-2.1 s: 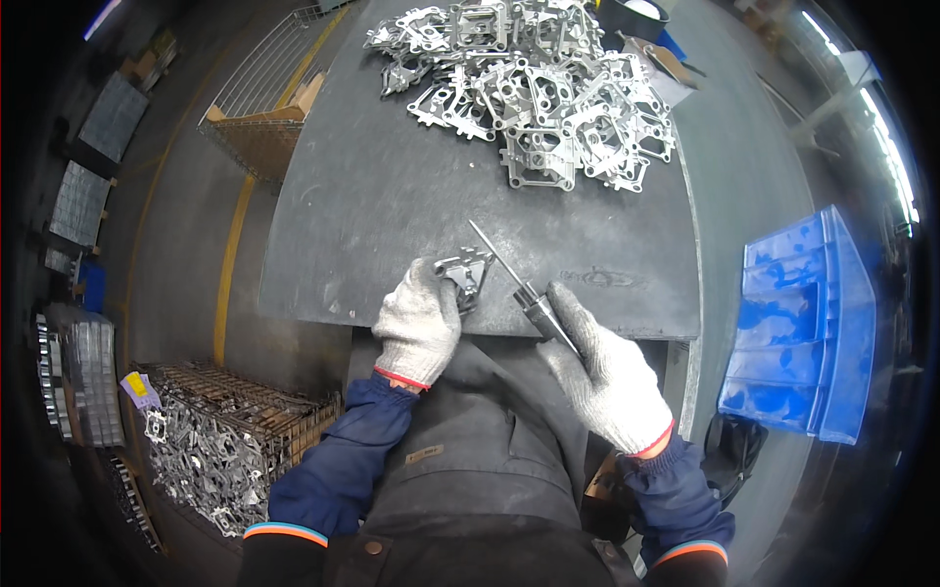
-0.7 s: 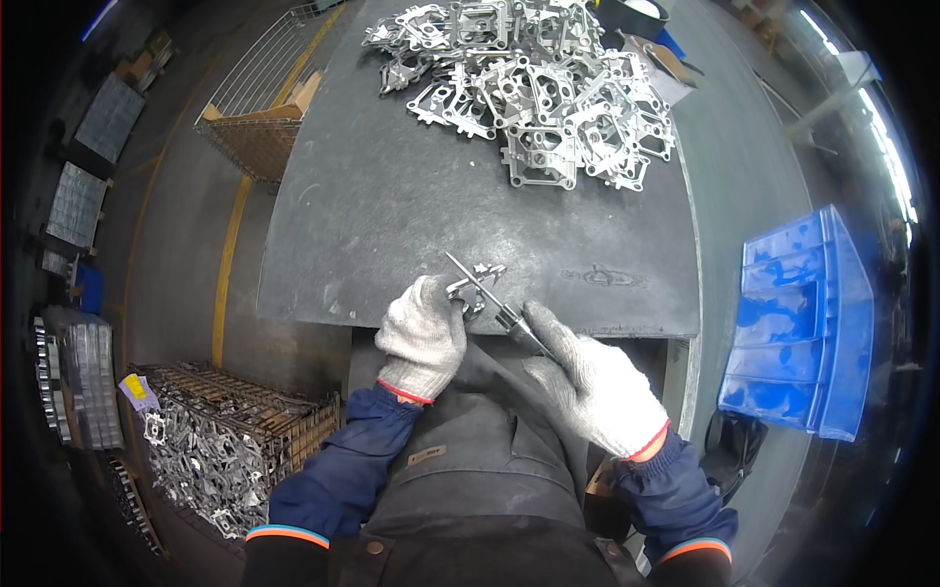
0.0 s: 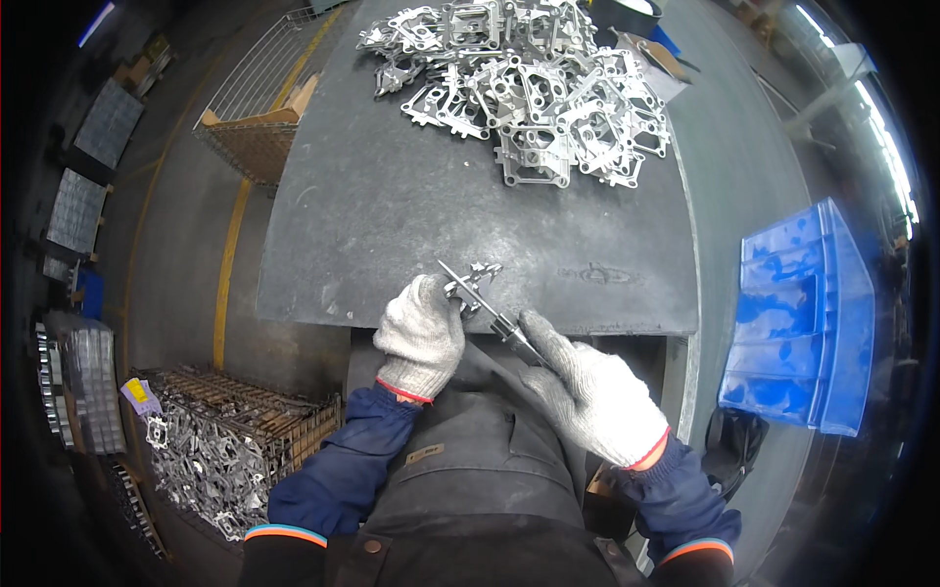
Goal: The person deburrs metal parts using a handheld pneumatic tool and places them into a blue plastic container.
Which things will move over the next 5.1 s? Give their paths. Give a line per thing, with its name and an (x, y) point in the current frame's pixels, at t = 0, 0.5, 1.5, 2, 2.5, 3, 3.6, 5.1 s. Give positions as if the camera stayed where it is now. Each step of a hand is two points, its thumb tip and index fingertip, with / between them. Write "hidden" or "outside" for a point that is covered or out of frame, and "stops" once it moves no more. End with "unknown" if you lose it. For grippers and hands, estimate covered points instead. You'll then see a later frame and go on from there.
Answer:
pneumatic filing tool: (508, 332) (513, 337) (534, 341) (581, 296) (571, 258) stops
silver cast metal bracket: (470, 289) (468, 287) (474, 289) (443, 283) (456, 291) (459, 280) (540, 353) hidden
silver cast metal bracket: (533, 156) (533, 156) (533, 156) (533, 156) (533, 156) (533, 156) (533, 156) (451, 202)
left hand: (446, 301)/(446, 279) (442, 294)/(439, 275) (449, 297)/(448, 278) (418, 283)/(399, 275) (437, 281)/(432, 288) (434, 282)/(432, 265) (518, 349)/(514, 305) (420, 211)/(415, 189)
right hand: (536, 380)/(536, 313) (532, 386)/(537, 322) (557, 391)/(554, 321) (574, 346)/(606, 278) (571, 304)/(587, 254) (582, 322)/(608, 267) (556, 346)/(543, 336) (563, 312)/(592, 262)

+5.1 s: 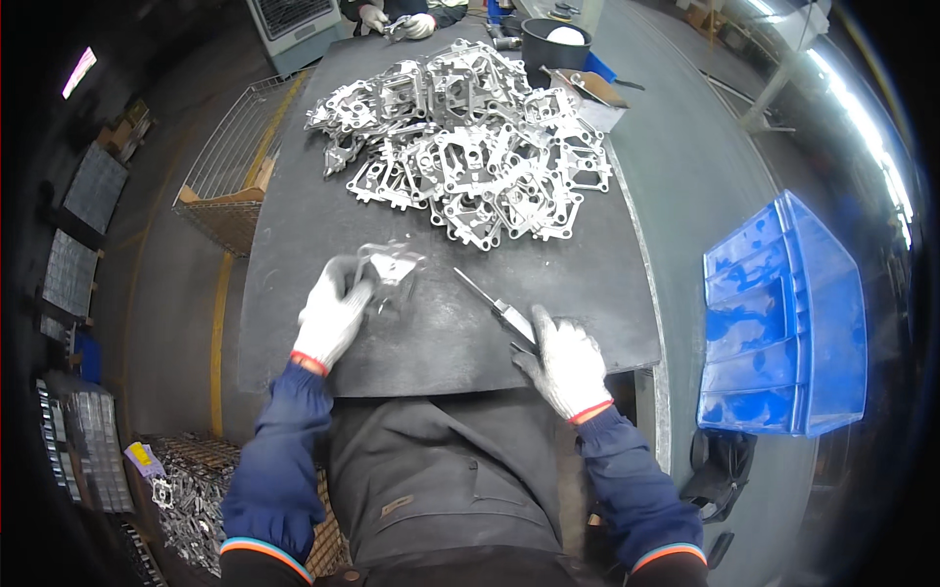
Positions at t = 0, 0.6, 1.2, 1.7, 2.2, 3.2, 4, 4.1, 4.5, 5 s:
pneumatic filing tool: (510, 317) (518, 365) (458, 385) (408, 394) (390, 384) (390, 386) (423, 407) (414, 412) (399, 401) (390, 395)
silver cast metal bracket: (388, 276) (382, 328) (327, 318) (323, 342) (324, 342) (322, 337) (311, 355) (315, 336) (333, 332) (337, 324)
left hand: (368, 285)/(363, 264) (384, 311)/(369, 285) (330, 299)/(324, 296) (318, 331)/(312, 325) (327, 334)/(320, 326) (322, 323)/(315, 317) (313, 334)/(293, 310) (325, 333)/(309, 300) (341, 325)/(342, 297) (349, 318)/(355, 297)
right hand: (519, 362)/(540, 309) (532, 423)/(542, 394) (482, 431)/(493, 377) (429, 428)/(439, 372) (416, 410)/(424, 368) (414, 413)/(420, 370) (444, 438)/(457, 385) (441, 450)/(451, 395) (423, 433)/(431, 381) (419, 417)/(417, 377)

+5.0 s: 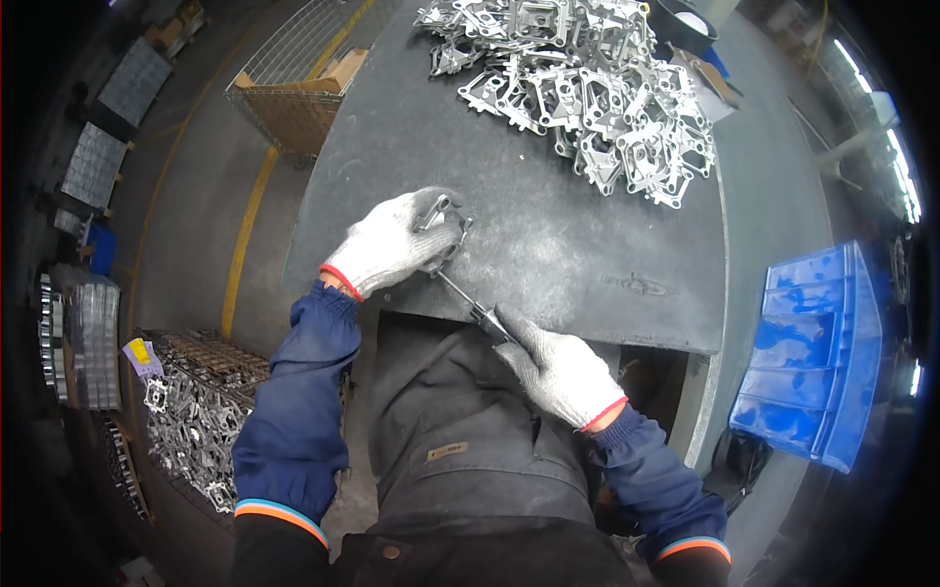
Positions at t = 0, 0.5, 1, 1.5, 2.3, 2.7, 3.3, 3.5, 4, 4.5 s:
pneumatic filing tool: (489, 321) (500, 334) (510, 343) (510, 329) (493, 329) (526, 348) (530, 346) (538, 343) (539, 359) (522, 339)
silver cast metal bracket: (442, 230) (417, 246) (417, 234) (435, 244) (443, 248) (419, 249) (428, 289) (424, 290) (440, 271) (444, 255)
left hand: (448, 228)/(455, 207) (411, 242)/(412, 212) (409, 230)/(405, 219) (423, 242)/(415, 237) (434, 251)/(427, 242) (406, 227)/(386, 201) (434, 269)/(406, 249) (419, 244)/(406, 241) (449, 279)/(430, 238) (458, 274)/(434, 231)
right hand: (502, 351)/(504, 307) (510, 369)/(523, 319) (518, 389)/(535, 332) (514, 371)/(533, 321) (504, 362)/(512, 327) (534, 386)/(547, 343) (539, 388)/(551, 342) (549, 386)/(561, 341) (551, 405)/(567, 350) (526, 381)/(543, 327)

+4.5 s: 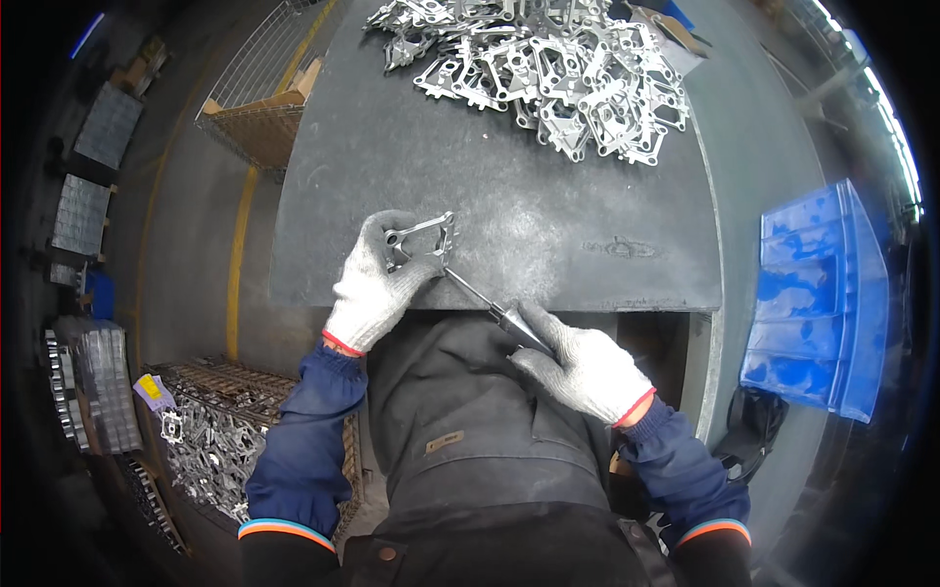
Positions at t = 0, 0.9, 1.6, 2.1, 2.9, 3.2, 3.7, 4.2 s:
pneumatic filing tool: (510, 320) (492, 321) (491, 338) (469, 336) (546, 285) (565, 213) (564, 214) (572, 218)
silver cast metal bracket: (420, 247) (425, 247) (401, 263) (409, 265) (400, 259) (425, 259) (440, 254) (486, 293)
left hand: (436, 264)/(407, 225) (440, 264)/(413, 224) (386, 296)/(379, 259) (388, 294)/(382, 261) (388, 281)/(382, 254) (410, 285)/(418, 256) (400, 270)/(422, 252) (473, 292)/(468, 256)
right hand: (518, 362)/(530, 305) (507, 355)/(509, 312) (511, 393)/(518, 323) (494, 380)/(497, 322) (552, 338)/(574, 274) (575, 264)/(586, 215) (582, 280)/(600, 228) (471, 323)/(506, 236)

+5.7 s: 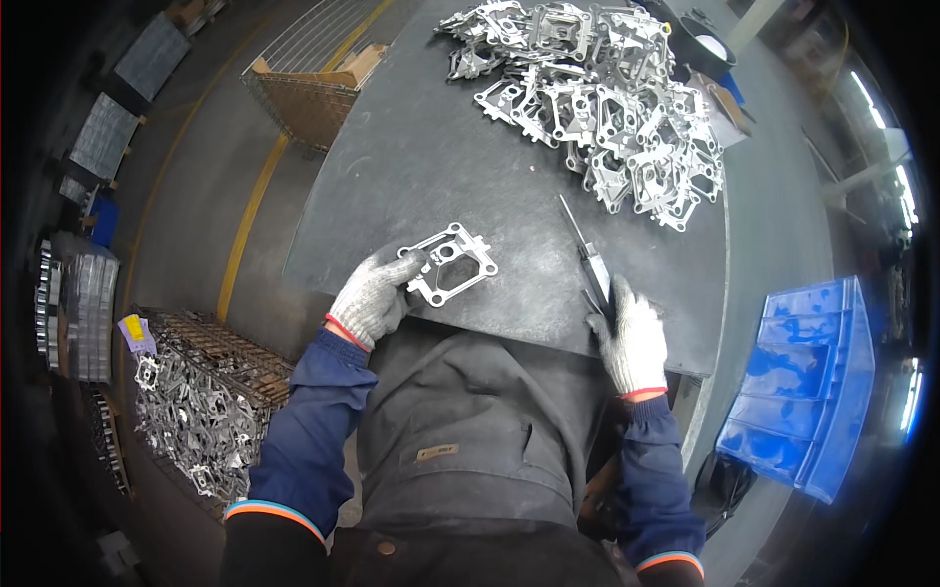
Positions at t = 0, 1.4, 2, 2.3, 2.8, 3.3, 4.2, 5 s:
pneumatic filing tool: (593, 261) (502, 356) (481, 347) (492, 346) (492, 347) (489, 359) (511, 346) (498, 349)
silver cast metal bracket: (448, 264) (427, 288) (425, 291) (421, 289) (416, 289) (416, 295) (449, 257) (453, 260)
left hand: (416, 249)/(427, 245) (399, 323)/(411, 316) (395, 322)/(411, 318) (391, 320)/(407, 321) (390, 325)/(406, 317) (385, 311)/(403, 310) (422, 274)/(429, 241) (427, 278)/(431, 244)
right hand: (590, 321)/(619, 276) (508, 414)/(524, 345) (497, 393)/(503, 339) (500, 391)/(508, 343) (496, 392)/(500, 346) (499, 416)/(513, 354) (518, 397)/(540, 341) (508, 399)/(524, 351)

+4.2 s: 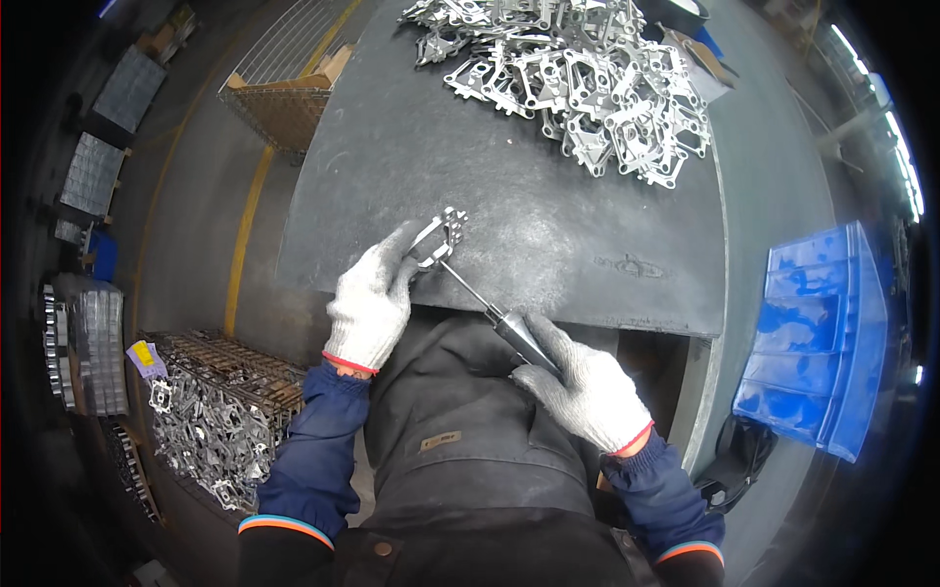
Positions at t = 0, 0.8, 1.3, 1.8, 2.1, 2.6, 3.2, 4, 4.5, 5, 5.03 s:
pneumatic filing tool: (504, 323) (493, 327) (506, 338) (488, 333) (485, 333) (490, 333) (487, 334) (516, 332) (514, 337) (515, 332) (514, 328)
silver cast metal bracket: (435, 241) (440, 243) (410, 247) (419, 263) (423, 266) (427, 256) (437, 249) (382, 251) (381, 258) (391, 221) (396, 219)
left hand: (410, 261)/(412, 227) (415, 264)/(415, 229) (381, 260)/(378, 237) (393, 297)/(386, 271) (395, 299)/(390, 274) (395, 291)/(387, 266) (403, 279)/(398, 261) (360, 273)/(327, 220) (383, 293)/(369, 201) (403, 231)/(358, 193) (404, 228)/(364, 189)
right hand: (519, 375)/(537, 315) (510, 378)/(523, 327) (526, 390)/(541, 334) (506, 376)/(518, 326) (509, 371)/(513, 324) (514, 374)/(518, 325) (511, 375)/(511, 327) (523, 381)/(543, 331) (521, 382)/(540, 340) (522, 377)/(543, 329) (521, 375)/(541, 327)

